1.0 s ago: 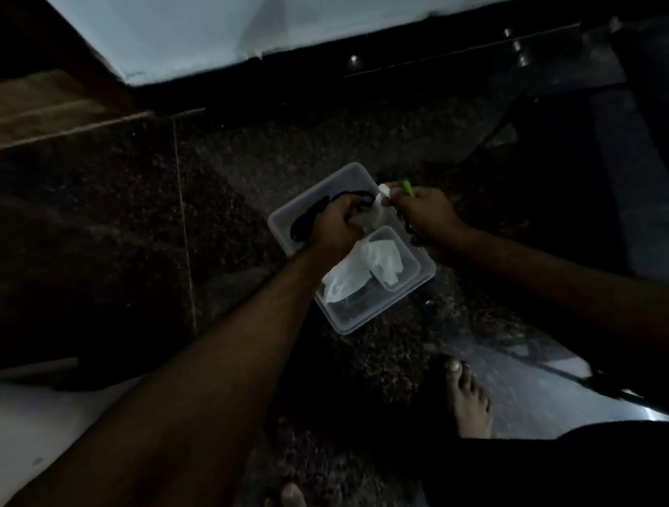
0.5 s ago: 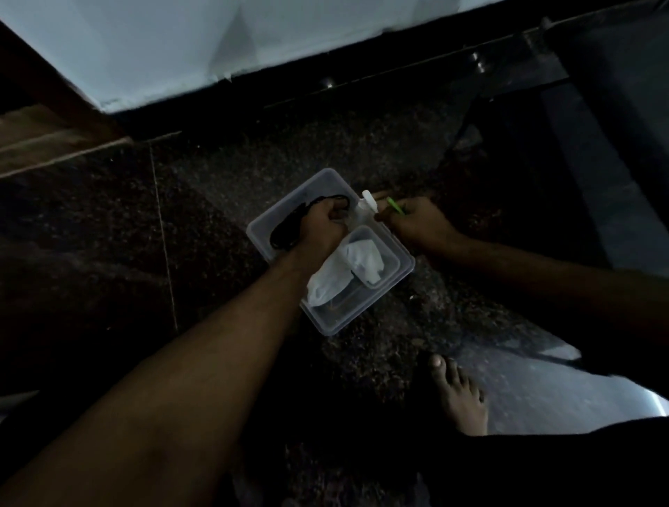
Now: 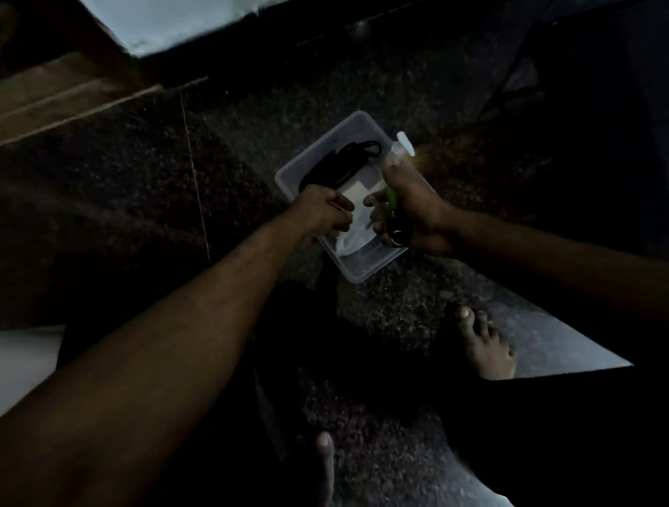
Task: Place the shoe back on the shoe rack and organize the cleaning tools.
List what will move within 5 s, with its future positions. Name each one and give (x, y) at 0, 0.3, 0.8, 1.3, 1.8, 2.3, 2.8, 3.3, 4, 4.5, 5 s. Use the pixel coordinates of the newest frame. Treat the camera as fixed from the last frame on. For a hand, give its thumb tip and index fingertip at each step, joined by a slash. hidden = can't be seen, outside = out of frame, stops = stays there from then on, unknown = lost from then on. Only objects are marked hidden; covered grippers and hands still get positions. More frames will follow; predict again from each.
large clear plastic tub: (358, 195) (358, 195) (358, 195) (358, 195) (358, 195) (359, 198) (382, 196) (421, 153) outside outside outside
keys with green tag: (393, 207) (351, 240) (360, 257) (360, 257) (360, 257) (358, 256) (397, 251) (429, 224) (655, 226) outside outside
small clear bottle with white pump: (396, 155) (396, 155) (396, 155) (396, 155) (396, 155) (392, 158) (398, 139) (441, 110) (642, 69) outside outside
white folded wipe: (355, 222) (347, 214) (343, 221) (361, 215) (351, 212) (342, 214) (364, 216) (395, 179) (589, 121) outside outside
left hand: (348, 216)/(348, 214) (330, 196)/(334, 200) (323, 191)/(326, 193) (355, 226)/(347, 210) (359, 199)/(333, 187) (328, 172)/(298, 157) (315, 167)/(310, 165) (340, 115)/(336, 118) outside outside outside
right hand: (382, 162)/(366, 207) (349, 249)/(347, 237) (361, 231)/(356, 228) (406, 196)/(406, 194) (421, 197)/(417, 189) (427, 211)/(438, 208) (460, 194)/(458, 202) (517, 168)/(518, 163) outside outside outside

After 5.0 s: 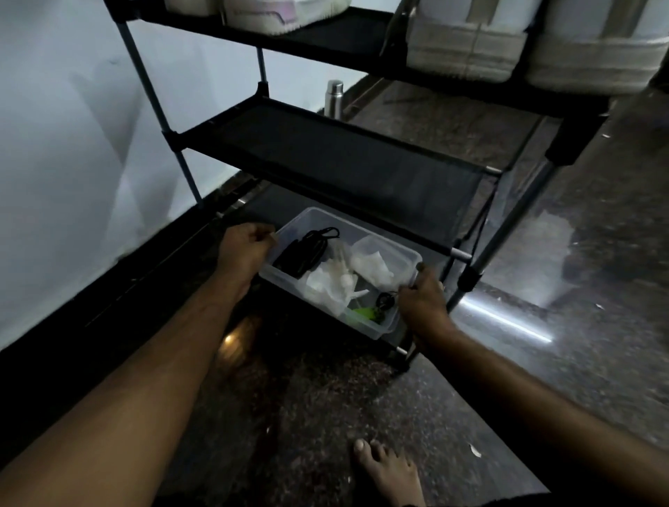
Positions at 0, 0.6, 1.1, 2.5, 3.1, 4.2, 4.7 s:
large clear plastic tub: (339, 273) (312, 275) (262, 225) (377, 171) stops
keys with green tag: (370, 312) (341, 318) (303, 284) (396, 215) hidden hidden hidden
small clear bottle with white pump: (343, 266) (314, 268) (268, 222) (383, 170) hidden (411, 154) (414, 156)
white folded wipe: (328, 287) (296, 289) (236, 246) (358, 188) (376, 198) stops
left hand: (274, 240)/(274, 234) (233, 251)/(233, 237) (143, 189)/(141, 172) (299, 145)/(293, 140) (374, 184)/(380, 151) (407, 181)/(415, 154) (429, 171)/(432, 150)
right hand: (401, 287)/(408, 271) (359, 303)/(376, 266) (329, 264)/(355, 209) (427, 190)/(445, 161) (399, 187)/(413, 154) (400, 176)/(413, 170) (401, 176)/(418, 168)

